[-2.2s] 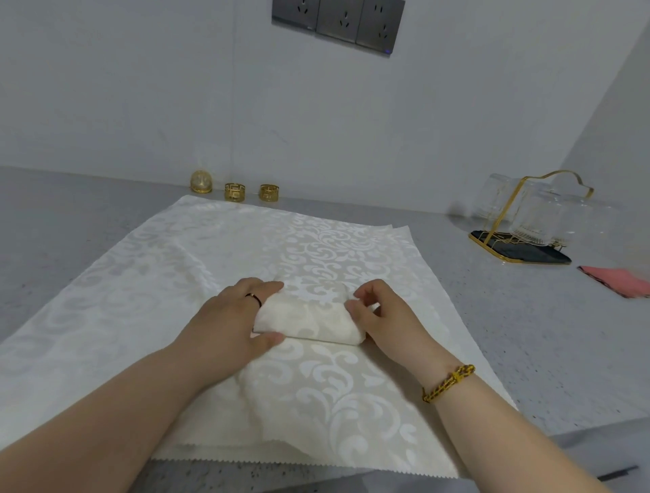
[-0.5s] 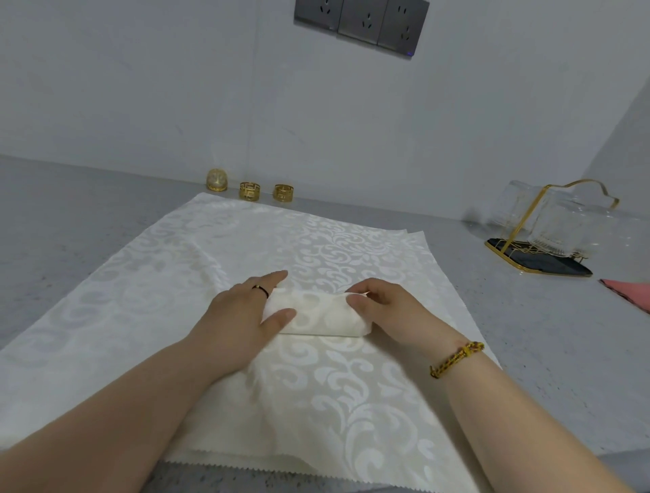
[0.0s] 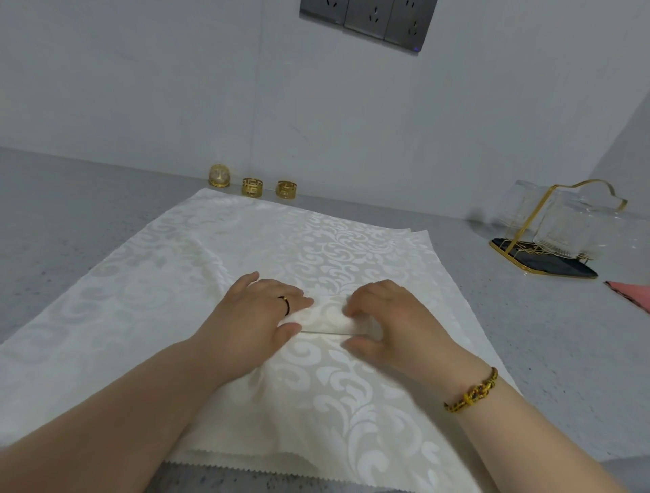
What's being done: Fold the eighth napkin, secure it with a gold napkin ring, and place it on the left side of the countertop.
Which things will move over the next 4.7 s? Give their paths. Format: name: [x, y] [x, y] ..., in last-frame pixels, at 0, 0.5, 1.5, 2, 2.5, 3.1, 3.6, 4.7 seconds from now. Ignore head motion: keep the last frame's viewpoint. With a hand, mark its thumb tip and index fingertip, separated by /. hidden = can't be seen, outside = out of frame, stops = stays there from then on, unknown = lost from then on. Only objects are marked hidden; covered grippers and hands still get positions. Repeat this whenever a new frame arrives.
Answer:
white patterned napkin: [325, 317] [321, 316] [341, 307] [259, 238] [176, 236] [163, 222] [170, 225] [224, 264]
gold napkin ring: [252, 188] [252, 188] [252, 188] [252, 188] [252, 188] [245, 185] [262, 200] [253, 252]
left hand: [305, 316]/[323, 280] [307, 306]/[327, 286] [349, 314]/[339, 285] [268, 236]/[269, 217] [190, 234]/[186, 218] [189, 226]/[166, 206] [194, 228]/[183, 214] [243, 271]/[262, 246]
right hand: [345, 341]/[346, 319] [342, 312]/[334, 300] [338, 315]/[336, 301] [336, 298]/[332, 277] [282, 221]/[282, 211] [250, 185]/[251, 183] [264, 203]/[264, 205] [250, 271]/[266, 228]

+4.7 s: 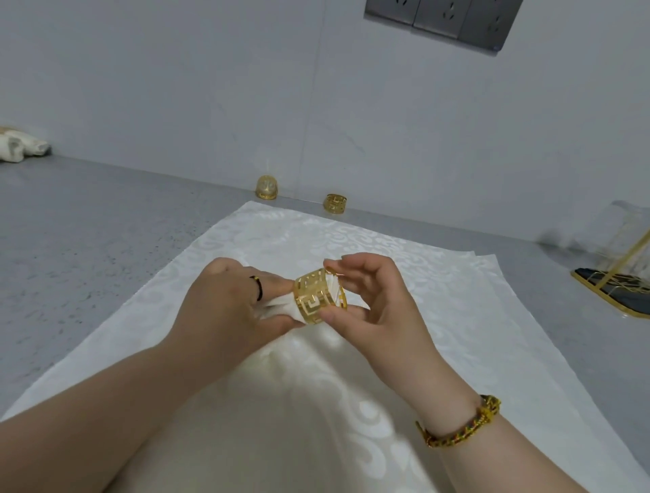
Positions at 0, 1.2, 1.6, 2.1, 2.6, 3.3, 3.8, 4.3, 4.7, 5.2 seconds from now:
white patterned napkin: [284, 309] [291, 349] [322, 328] [297, 300] [290, 305] [271, 333] [269, 331] [271, 329] [292, 309] [300, 329]
gold napkin ring: [319, 295] [311, 329] [295, 331] [274, 308] [273, 309] [278, 322] [271, 328] [269, 318] [268, 315] [308, 329]
left hand: [309, 322]/[328, 286] [324, 375]/[338, 278] [320, 348]/[315, 310] [308, 324]/[286, 289] [309, 322]/[278, 316] [314, 328]/[295, 336] [300, 341]/[289, 357] [303, 324]/[274, 327] [297, 328]/[278, 297] [301, 354]/[295, 272]
right hand: [314, 318]/[335, 265] [320, 327]/[331, 332] [331, 324]/[321, 323] [336, 284]/[344, 297] [303, 312]/[320, 318] [299, 319]/[296, 321] [331, 299]/[317, 306] [322, 304]/[323, 308] [315, 303]/[329, 267] [326, 296]/[331, 268]

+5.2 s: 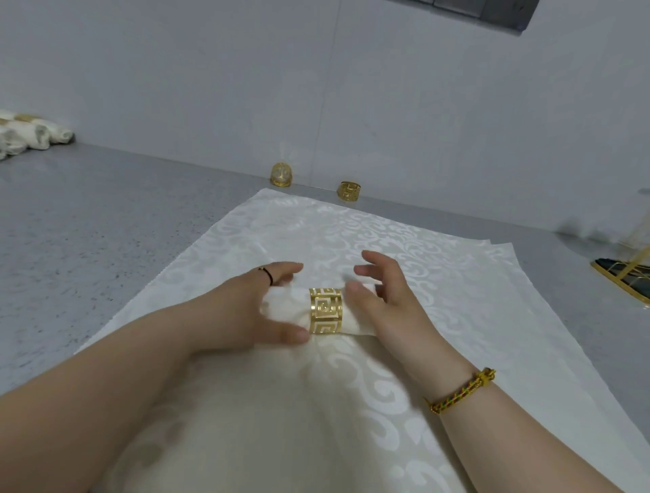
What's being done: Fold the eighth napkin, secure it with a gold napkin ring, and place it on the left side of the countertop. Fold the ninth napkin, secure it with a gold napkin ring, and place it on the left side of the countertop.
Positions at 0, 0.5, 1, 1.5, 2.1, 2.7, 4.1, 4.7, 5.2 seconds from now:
white patterned napkin: [317, 311] [319, 301] [328, 311] [324, 311] [298, 310] [298, 306] outside outside outside
gold napkin ring: [325, 311] [325, 302] [307, 313] [305, 310] [307, 310] [314, 309] outside outside outside
left hand: [318, 334]/[312, 256] [313, 295]/[294, 298] [318, 329]/[310, 321] [327, 331]/[337, 271] [281, 335]/[295, 292] [285, 329]/[301, 255] outside outside outside
right hand: [343, 279]/[348, 253] [331, 314]/[330, 283] [326, 319]/[325, 308] [318, 323]/[316, 280] [306, 346]/[310, 282] [309, 319]/[309, 271] [101, 268]/[127, 237] [73, 274]/[123, 238] [92, 260]/[124, 221]

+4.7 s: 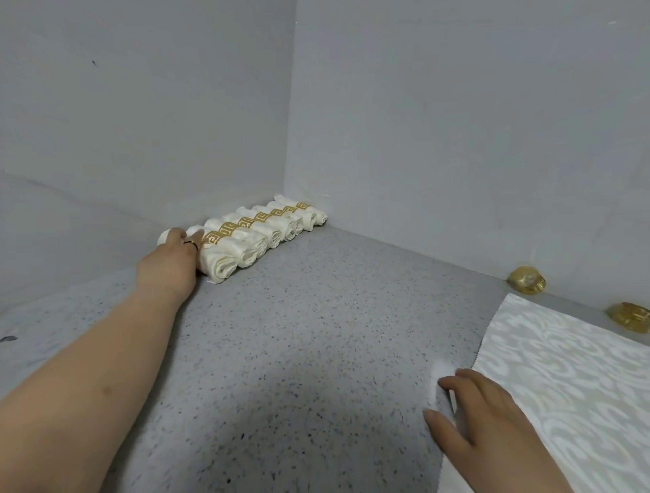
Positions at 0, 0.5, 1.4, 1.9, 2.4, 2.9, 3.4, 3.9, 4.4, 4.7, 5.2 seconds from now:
white patterned napkin: [579, 396] [579, 396] outside outside outside [610, 465] outside outside [516, 462] [502, 466] [491, 453]
left hand: [191, 255]/[197, 227] [253, 295]/[249, 271] outside outside outside outside outside [489, 469]/[484, 487] [458, 346]/[454, 360] [458, 339]/[460, 348] [453, 323]/[441, 321]
right hand: [454, 427]/[425, 354] [427, 390]/[444, 344] unknown

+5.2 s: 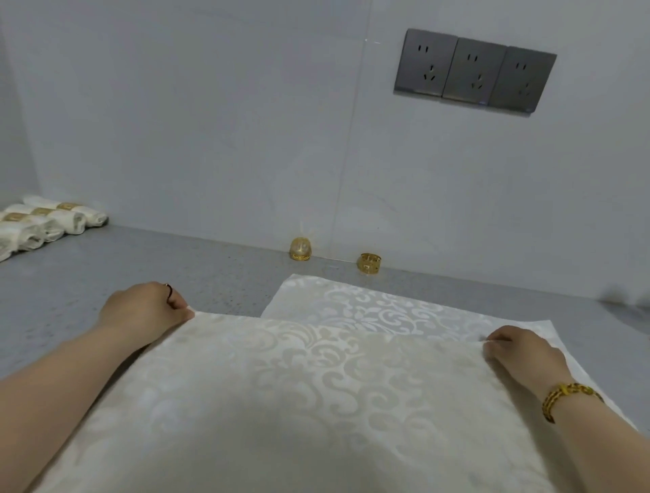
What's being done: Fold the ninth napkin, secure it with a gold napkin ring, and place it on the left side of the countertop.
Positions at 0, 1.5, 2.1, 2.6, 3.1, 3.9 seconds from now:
white patterned napkin: [310, 401] outside [335, 422] [332, 410] [338, 416] [338, 426]
left hand: [194, 299]/[189, 301] outside [179, 356]/[175, 361] [190, 347]/[190, 357] [198, 371]/[202, 358] [286, 402]/[282, 352]
right hand: [488, 338]/[482, 339] outside [525, 376]/[509, 390] [497, 371]/[492, 383] [494, 388]/[485, 384] [412, 413]/[418, 370]

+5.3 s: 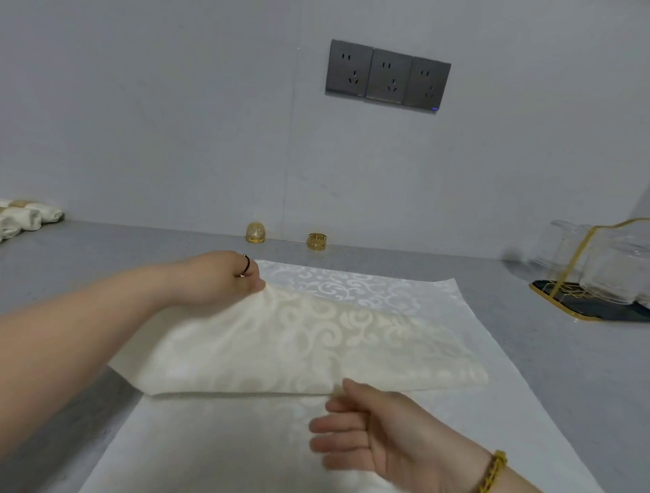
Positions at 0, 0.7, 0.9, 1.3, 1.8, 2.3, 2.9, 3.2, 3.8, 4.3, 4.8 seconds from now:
white patterned napkin: [305, 344] [305, 349] [312, 353] [333, 340] [358, 395] [340, 349] [330, 348] [323, 385] [330, 400] [321, 403] [318, 401]
left hand: [265, 279]/[239, 287] [281, 315]/[278, 335] [300, 326]/[290, 333] [304, 361]/[316, 323] [324, 465]/[342, 438] [312, 357]/[322, 332] [282, 345]/[296, 331] [275, 385]/[278, 353] [267, 459]/[263, 448] [233, 477]/[268, 445] outside
right hand: [332, 388]/[326, 419] [371, 265]/[368, 255] [351, 269]/[360, 263] [355, 244]/[350, 218] [391, 316]/[388, 319] [352, 260]/[341, 241] [359, 282]/[365, 265] [327, 326]/[328, 336] outside outside/[254, 489] outside/[253, 489]

